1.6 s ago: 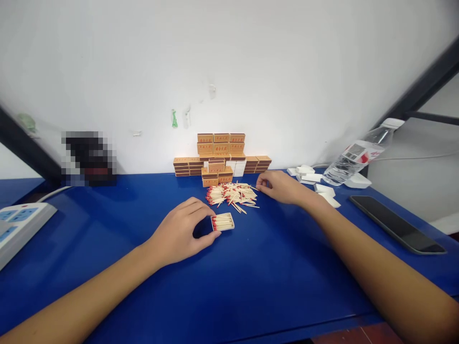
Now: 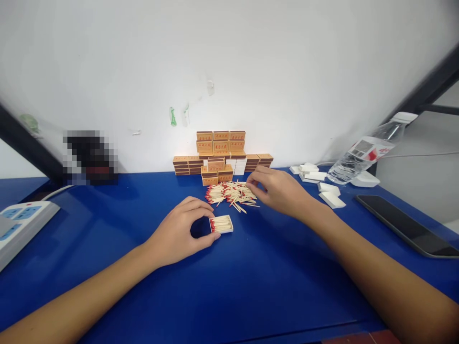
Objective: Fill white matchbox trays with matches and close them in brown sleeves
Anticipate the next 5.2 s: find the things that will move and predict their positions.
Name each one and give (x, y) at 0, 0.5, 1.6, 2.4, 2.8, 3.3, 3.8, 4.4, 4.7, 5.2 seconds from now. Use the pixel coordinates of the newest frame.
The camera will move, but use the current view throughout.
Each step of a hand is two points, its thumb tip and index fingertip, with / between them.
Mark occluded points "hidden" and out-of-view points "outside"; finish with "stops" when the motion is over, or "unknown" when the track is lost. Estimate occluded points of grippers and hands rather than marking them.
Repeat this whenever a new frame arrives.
brown matchbox sleeve: (265, 156) (265, 156) (265, 156) (265, 156) (265, 156) (265, 156) (265, 156) (264, 157) (266, 155) (208, 202)
red-tipped match: (242, 183) (220, 220) hidden hidden hidden hidden hidden hidden hidden hidden
left hand: (219, 235)/(218, 222) (219, 237)/(219, 224) (220, 238)/(219, 223) (220, 237)/(220, 223) (220, 237)/(219, 222) (220, 237)/(220, 223) (220, 236)/(220, 222) (220, 237)/(219, 222) (216, 223)/(214, 197) (207, 212)/(207, 197)
right hand: (249, 184)/(249, 189) (235, 224)/(214, 235) (231, 222)/(227, 228) (226, 221)/(226, 223) (225, 222)/(229, 225) (225, 220)/(224, 224) (227, 218)/(223, 223) (270, 154)/(272, 157) (268, 156)/(273, 166) (225, 240)/(224, 218)

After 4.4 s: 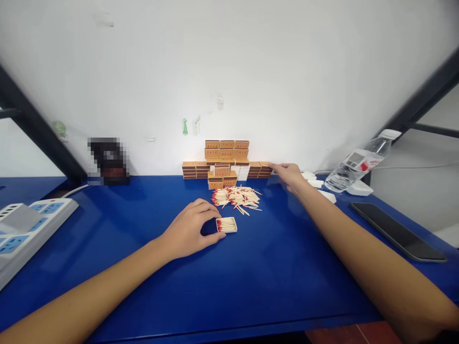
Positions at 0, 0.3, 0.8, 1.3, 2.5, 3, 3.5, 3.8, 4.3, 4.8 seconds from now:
white tray full of matches: (227, 226) (227, 225) (227, 225) (237, 207) hidden hidden hidden hidden hidden hidden
brown matchbox sleeve: (266, 164) (268, 162) (217, 201) (218, 205) (223, 201) (219, 204) (176, 159) (195, 158) (201, 160) (203, 160)
left hand: (226, 235)/(224, 221) (223, 221)/(221, 198) (215, 211)/(214, 198) (213, 212)/(215, 199) (215, 206)/(218, 195) (218, 215)/(222, 197) (177, 162)/(178, 157) (191, 161)/(193, 153) (199, 162)/(198, 155) (201, 162)/(199, 157)
right hand: (271, 161)/(273, 164) (270, 163)/(274, 172) (230, 236)/(229, 218) (241, 215)/(236, 202) (226, 215)/(221, 194) (222, 226)/(220, 194) (230, 221)/(219, 201) (231, 221)/(220, 208) (233, 217)/(225, 214) (236, 213)/(228, 214)

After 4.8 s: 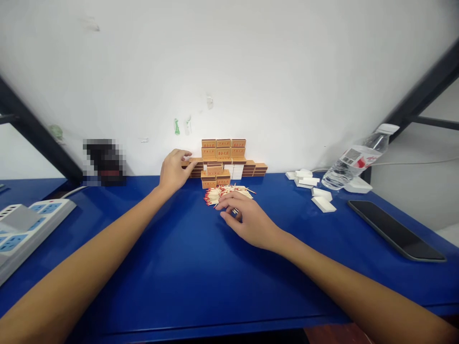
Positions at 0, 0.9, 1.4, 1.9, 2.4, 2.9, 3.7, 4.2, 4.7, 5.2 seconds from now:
white matchbox tray: hidden hidden hidden (305, 181) (299, 179) (300, 177) (255, 195) (219, 234) (222, 228) (219, 221)
left hand: (194, 162)/(192, 158) (199, 205)/(197, 205) (198, 203)/(194, 204) (200, 206)/(193, 208) (202, 208)/(195, 210) (204, 210)/(197, 212) (213, 220)/(213, 203) (218, 243)/(212, 227) (218, 233)/(217, 226) (217, 228)/(214, 221)
right hand: (225, 214)/(217, 214) (298, 170)/(297, 173) (292, 172)/(295, 173) (308, 181)/(309, 185) (301, 177)/(301, 180) (302, 175)/(304, 179) (263, 201)/(263, 203) (234, 204)/(240, 208) (236, 208)/(240, 212) (239, 212)/(243, 213)

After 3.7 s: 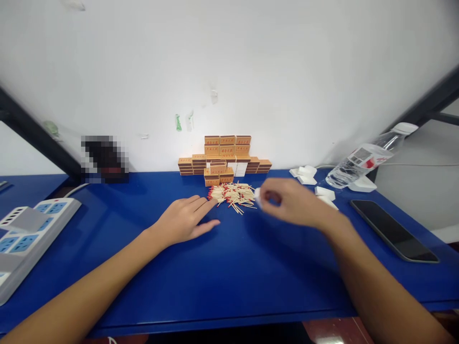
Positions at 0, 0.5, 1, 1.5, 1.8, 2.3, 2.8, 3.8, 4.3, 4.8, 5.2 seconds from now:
white matchbox tray: (259, 197) (223, 234) (226, 228) (223, 222) (221, 222) (223, 221) (226, 224) stops
red-tipped match: hidden hidden hidden (241, 210) (240, 212) (247, 212) (223, 217) hidden hidden hidden hidden
red-tipped match: hidden hidden hidden (239, 217) (239, 217) (239, 217) (244, 219) (253, 223) (232, 218) hidden hidden
red-tipped match: hidden hidden hidden hidden hidden hidden hidden (246, 214) (247, 213) (248, 213) (231, 215)
left hand: (217, 222)/(217, 204) (222, 243)/(215, 227) (222, 234)/(221, 226) (221, 229)/(218, 222) (222, 230)/(226, 211) (221, 228)/(219, 218) (225, 230)/(223, 221) (222, 229)/(221, 222) (223, 228)/(223, 221) stops
right hand: (267, 203)/(267, 206) (238, 205)/(244, 209) (239, 207)/(243, 211) (242, 211)/(246, 213) (243, 211)/(247, 214) (250, 209)/(254, 215) (229, 215)/(231, 222) (252, 214)/(250, 215) (238, 218)/(238, 220) (251, 210)/(252, 211) (237, 215)/(239, 219)

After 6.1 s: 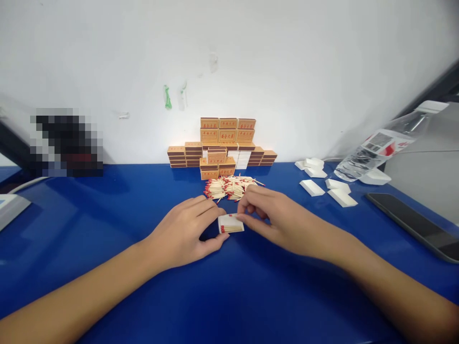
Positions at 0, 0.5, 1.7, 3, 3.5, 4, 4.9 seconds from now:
red-tipped match: hidden (253, 200) (233, 228) hidden hidden hidden hidden
red-tipped match: hidden hidden hidden (247, 198) (245, 217) (230, 215) hidden
right hand: (242, 214)/(245, 219) (265, 198)/(266, 201) (244, 226)/(248, 229) (249, 202)/(256, 208) (237, 205)/(240, 210) (235, 205)/(237, 211) (245, 211)/(250, 217)

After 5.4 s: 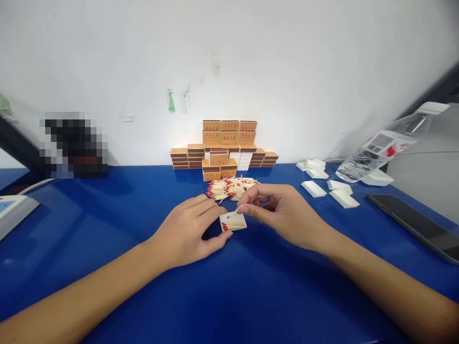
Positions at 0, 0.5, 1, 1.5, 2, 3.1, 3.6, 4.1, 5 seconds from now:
red-tipped match: hidden (246, 209) (230, 218) hidden hidden hidden hidden hidden hidden
red-tipped match: hidden hidden hidden (252, 206) (232, 223) hidden hidden hidden hidden
red-tipped match: hidden hidden hidden hidden hidden (247, 197) (248, 198) (244, 205) (244, 211)
right hand: (237, 208)/(241, 214) (247, 202)/(252, 206) (239, 210)/(240, 217) (257, 203)/(261, 209) (242, 222)/(239, 224) (253, 193)/(247, 194) (254, 195)/(252, 199) (254, 192)/(253, 196) (249, 223)/(253, 223)

